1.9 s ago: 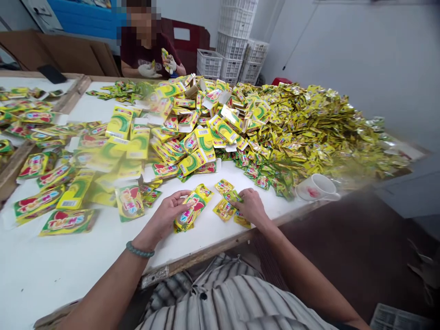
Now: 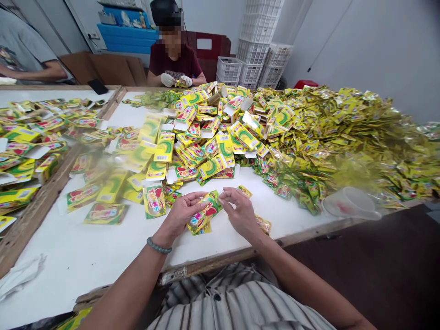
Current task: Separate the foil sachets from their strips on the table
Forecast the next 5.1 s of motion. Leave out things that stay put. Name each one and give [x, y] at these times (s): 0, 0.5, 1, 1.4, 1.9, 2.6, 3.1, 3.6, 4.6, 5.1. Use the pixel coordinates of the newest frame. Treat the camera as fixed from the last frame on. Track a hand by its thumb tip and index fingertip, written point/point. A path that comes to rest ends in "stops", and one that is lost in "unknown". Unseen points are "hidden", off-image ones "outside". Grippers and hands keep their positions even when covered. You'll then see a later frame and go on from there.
yellow candy box: [155, 200] [155, 200] [155, 200] [171, 207] [189, 206] [207, 219] [207, 214] [200, 210] [202, 215] [203, 213]
yellow foil sachet: hidden hidden hidden [196, 194] [213, 197] [220, 199] [215, 199] hidden hidden hidden
green foil sachet: hidden hidden hidden hidden hidden hidden hidden [226, 208] [213, 199] [213, 196]
left hand: [211, 204]/[209, 195] [206, 204]/[205, 196] [108, 173]/[84, 169] [173, 199]/[160, 189] [196, 201]/[192, 193] [214, 209]/[211, 202] [212, 204]/[208, 198] [205, 201]/[198, 196] [210, 204]/[208, 201] [210, 201]/[207, 198]
right hand: [218, 201]/[218, 202] [204, 205]/[206, 193] [169, 205]/[159, 194] [204, 209]/[194, 197] [217, 204]/[215, 197] [218, 202]/[220, 201] [219, 197]/[223, 198] [225, 207]/[226, 203] [213, 202]/[212, 198] [212, 198]/[214, 183]

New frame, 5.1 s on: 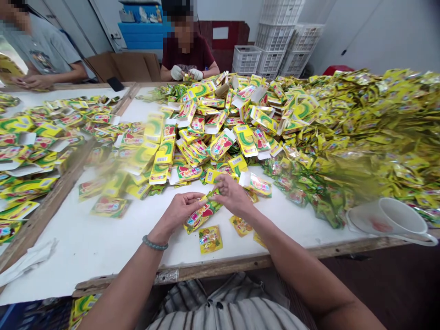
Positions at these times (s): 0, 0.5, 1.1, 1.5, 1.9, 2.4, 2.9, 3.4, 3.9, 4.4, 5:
yellow candy box: [199, 215] [195, 214] [192, 215] [196, 214] [197, 214] [168, 206] hidden hidden hidden hidden hidden
yellow candy box: [217, 177] [217, 177] [217, 177] [217, 177] [217, 177] [217, 177] [217, 177] [222, 176] [184, 201] [165, 216] [178, 208]
left hand: [209, 203]/[208, 198] [205, 201]/[205, 198] [203, 200]/[202, 196] [207, 203]/[206, 198] [205, 194]/[208, 196] [175, 200]/[174, 195] [167, 173]/[161, 160] [220, 185]/[225, 174] [185, 200]/[181, 190] [168, 212]/[163, 189] [181, 216]/[173, 198]
right hand: [212, 198]/[216, 183] [210, 201]/[218, 187] [211, 202]/[219, 189] [213, 205]/[216, 192] [203, 214]/[204, 197] [206, 199]/[205, 183] [283, 169]/[289, 147] [310, 161]/[300, 156] [216, 190]/[213, 181] [209, 186]/[200, 176] [211, 190]/[211, 182]

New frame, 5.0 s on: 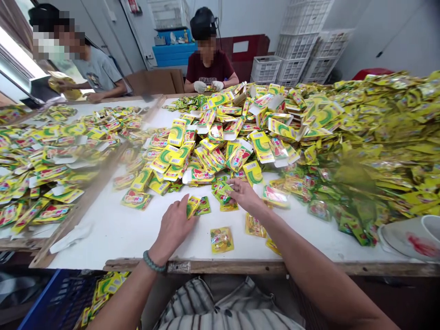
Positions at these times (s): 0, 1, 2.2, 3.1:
yellow candy box: [192, 206] [203, 214] [204, 221] [205, 213]
green foil sachet: [223, 192] [214, 195] hidden hidden
yellow foil sachet: [229, 204] [229, 204] [219, 200] [214, 191]
left hand: [194, 214]/[188, 196] [213, 202]/[209, 197] [213, 209]/[214, 204] [212, 199]/[211, 194]
right hand: [223, 191]/[224, 184] [225, 190]/[227, 188] [219, 203]/[217, 195] [217, 196]/[217, 191]

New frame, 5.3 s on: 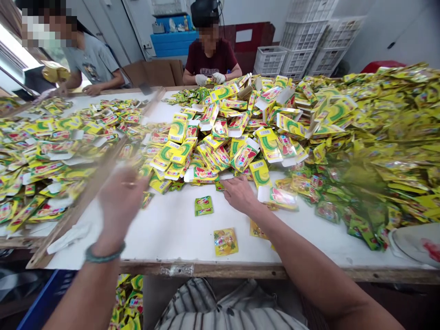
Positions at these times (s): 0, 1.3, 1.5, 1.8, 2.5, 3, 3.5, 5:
yellow candy box: hidden hidden hidden hidden hidden [202, 178] [205, 184] [216, 211]
right hand: [225, 190]/[220, 184] [226, 187]/[230, 185] [225, 189]/[229, 187] [221, 195]/[224, 193] [228, 190]/[228, 190] [223, 194]/[222, 190] [227, 189]/[226, 184] [224, 190]/[226, 187]

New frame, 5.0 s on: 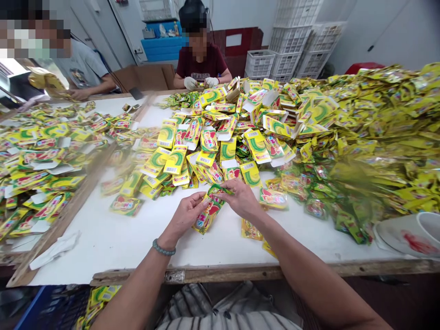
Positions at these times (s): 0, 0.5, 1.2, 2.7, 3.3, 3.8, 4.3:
yellow candy box: hidden hidden hidden [202, 212] [160, 210] [167, 238] hidden
green foil sachet: hidden hidden hidden hidden [244, 192] [235, 201] [240, 194]
left hand: [212, 201]/[214, 195] [209, 199]/[211, 196] [218, 210]/[211, 208] [213, 212]/[210, 204] [171, 206]/[165, 198] [171, 220]/[169, 222] unknown
right hand: [215, 193]/[216, 190] [206, 209]/[209, 203] [209, 206]/[215, 212] [247, 217]/[242, 202] [235, 194]/[237, 187] [233, 198]/[238, 202] [238, 195]/[239, 193]

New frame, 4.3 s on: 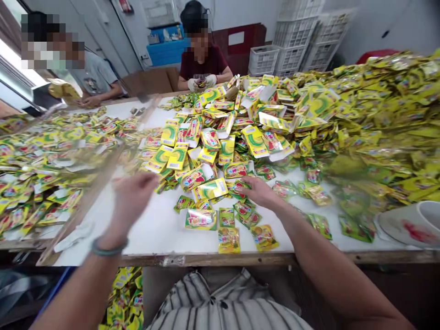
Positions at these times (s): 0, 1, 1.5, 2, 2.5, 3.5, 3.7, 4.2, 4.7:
yellow candy box: [210, 190] [209, 178] [215, 183] [210, 182] [214, 194] [211, 188] [212, 189] [216, 195] [219, 197]
green foil sachet: [238, 187] [242, 181] [234, 184] [228, 188] [243, 178] [241, 180] [240, 180] [240, 183] [234, 181]
right hand: [236, 188]/[237, 186] [240, 178]/[248, 183] [231, 184]/[231, 182] [224, 188]/[224, 185] [237, 179]/[237, 174] [238, 180]/[237, 174] [238, 180]/[237, 174] [237, 186]/[233, 180] [231, 182]/[234, 177]

